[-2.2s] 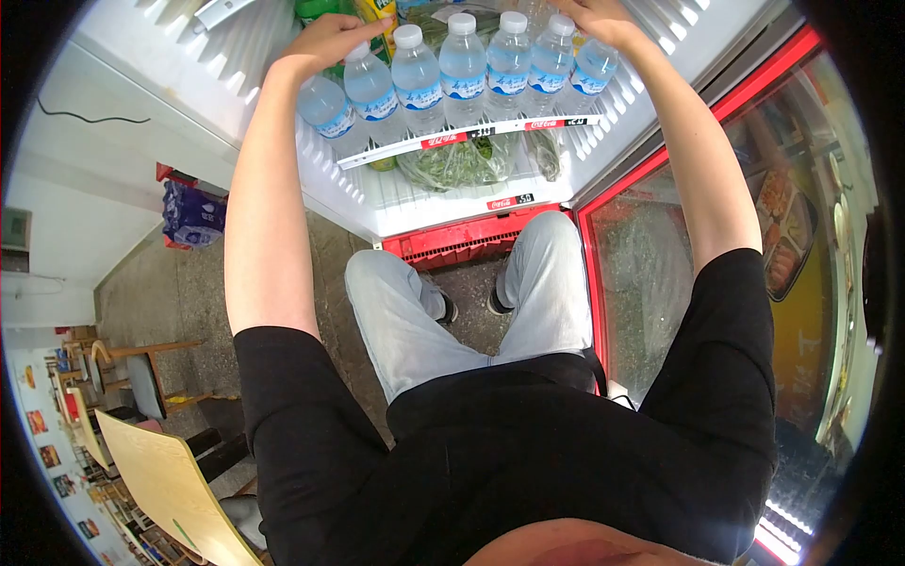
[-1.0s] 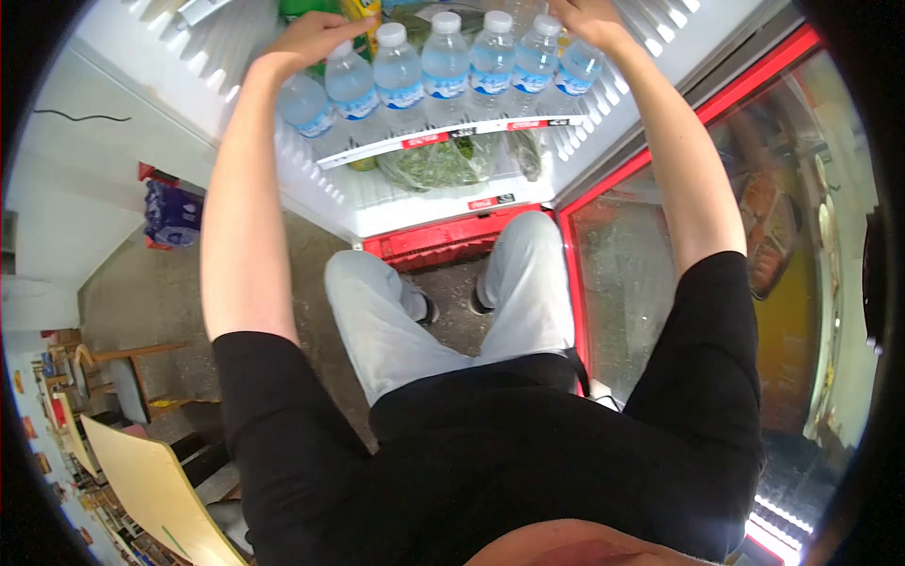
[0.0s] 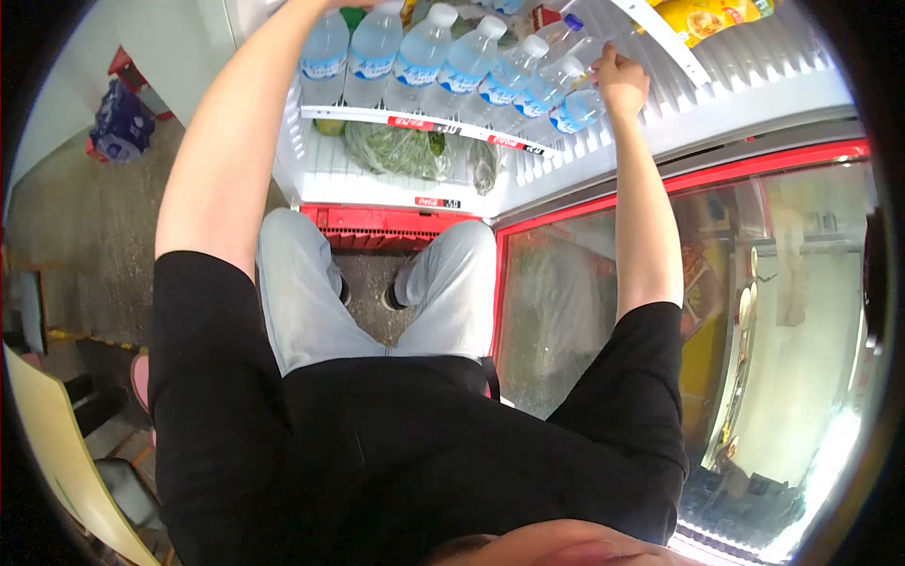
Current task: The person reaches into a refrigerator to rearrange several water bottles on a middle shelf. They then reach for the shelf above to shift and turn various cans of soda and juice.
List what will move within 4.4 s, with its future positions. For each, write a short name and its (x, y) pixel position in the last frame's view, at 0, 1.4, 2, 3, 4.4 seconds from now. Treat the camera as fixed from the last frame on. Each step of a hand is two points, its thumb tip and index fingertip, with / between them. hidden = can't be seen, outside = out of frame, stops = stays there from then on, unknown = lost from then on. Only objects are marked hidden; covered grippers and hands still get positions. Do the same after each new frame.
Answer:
left hand: outside/(392, 2) outside/(379, 2) outside (426, 4)/(388, 3) (406, 18)/outside
right hand: (607, 45)/(595, 63) (595, 57)/(585, 75) (589, 58)/(577, 74) outside/(541, 3) (460, 15)/(494, 33)

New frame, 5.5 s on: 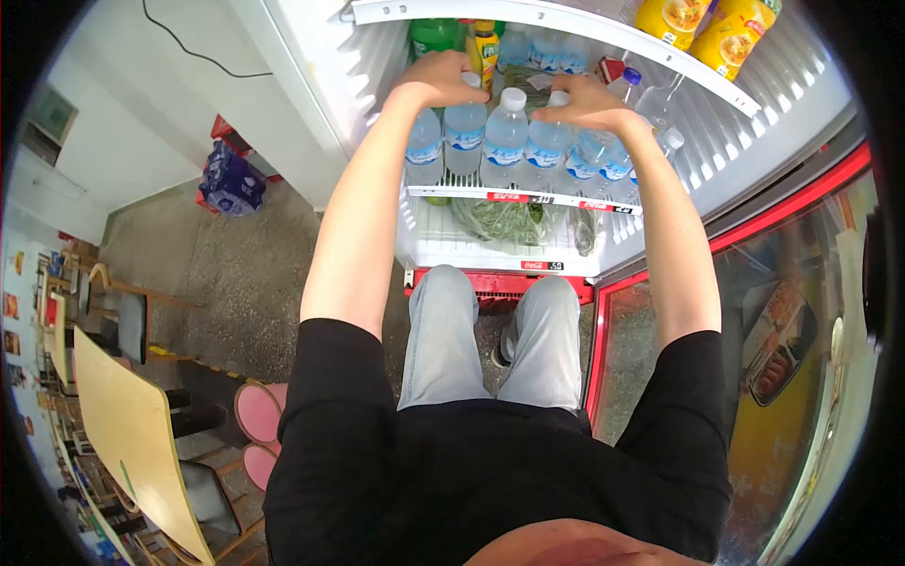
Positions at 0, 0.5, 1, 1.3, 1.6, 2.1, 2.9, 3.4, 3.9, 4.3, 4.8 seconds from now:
left hand: (484, 101)/(469, 78) (480, 96)/(459, 75) (487, 84)/(449, 86) (488, 79)/(452, 85) (482, 101)/(457, 78) (482, 100)/(462, 80) (486, 102)/(474, 75) (484, 96)/(468, 80) (481, 98)/(470, 78) (471, 87)/(445, 72) (470, 81)/(441, 70)

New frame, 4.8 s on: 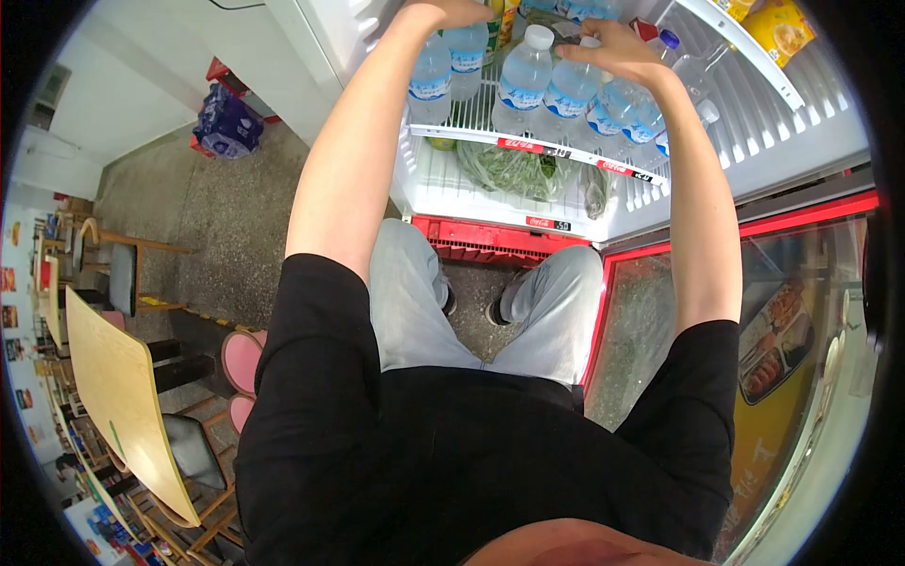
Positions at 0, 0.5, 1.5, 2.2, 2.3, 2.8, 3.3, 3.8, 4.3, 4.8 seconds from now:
water bottle with blue label: (525, 79) (525, 79) (523, 79) (524, 79) (524, 79) (518, 68) (511, 57) stops
left hand: (490, 15)/(458, 3) (540, 25)/(496, 20) (533, 48)/(539, 28) (531, 54)/(537, 34) (529, 53)/(534, 31) (521, 37)/(524, 15) (508, 24)/(506, 3) (514, 22)/(512, 2) (504, 20)/(498, 10) (504, 16)/(489, 9)

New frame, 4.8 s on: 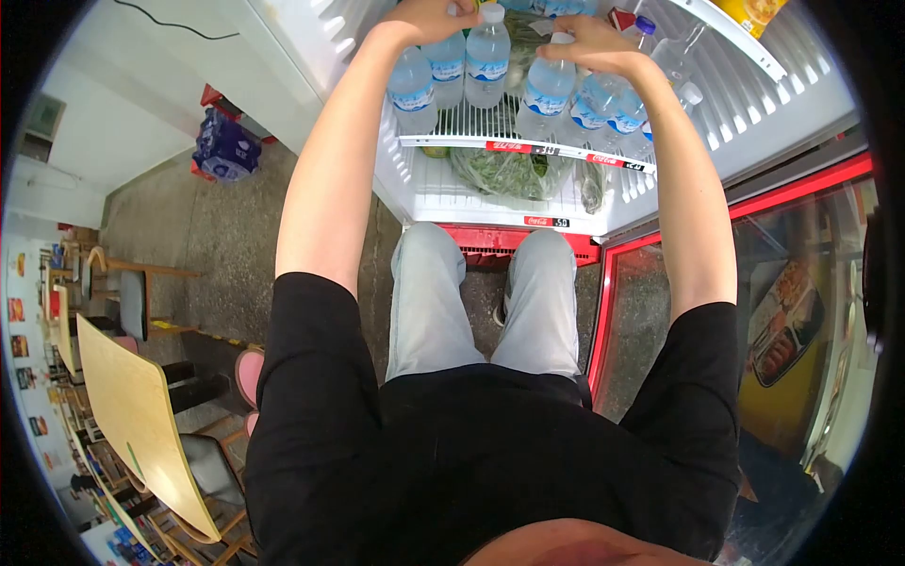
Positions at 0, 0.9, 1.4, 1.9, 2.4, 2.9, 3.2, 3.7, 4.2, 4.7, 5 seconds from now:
water bottle with blue label: (547, 88) (548, 87) (548, 87) (548, 87) (544, 87) (521, 88) (519, 85) (518, 85) (516, 84) stops
right hand: (542, 54)/(556, 40) (539, 51)/(570, 27) (541, 58)/(575, 54) (544, 52)/(580, 57) (542, 49)/(586, 61) (530, 51)/(571, 64) (523, 54)/(545, 59) (532, 48)/(544, 47) (536, 50)/(530, 30) (535, 47)/(520, 30) (532, 46)/(514, 25)

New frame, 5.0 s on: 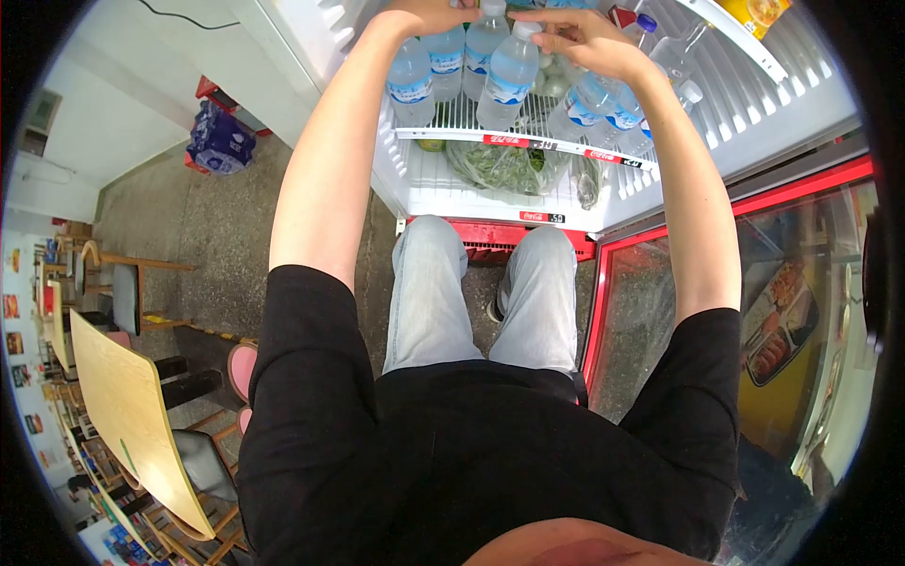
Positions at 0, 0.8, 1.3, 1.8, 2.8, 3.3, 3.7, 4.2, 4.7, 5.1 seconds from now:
water bottle with blue label: (584, 103) (584, 103) (584, 103) (584, 103) (585, 99) (585, 100) (583, 97) (577, 97) (574, 96) (569, 93)
left hand: (476, 17)/(463, 10) (488, 20)/(467, 14) (498, 21)/(466, 15) stops
right hand: (534, 40)/(516, 19) (537, 45)/(515, 24) (541, 41)/(515, 21) (556, 15)/(552, 26) outside/(608, 19) outside/(602, 21) (583, 13)/(596, 23) (568, 26)/(582, 34) (572, 23)/(587, 34) (572, 15)/(581, 29)

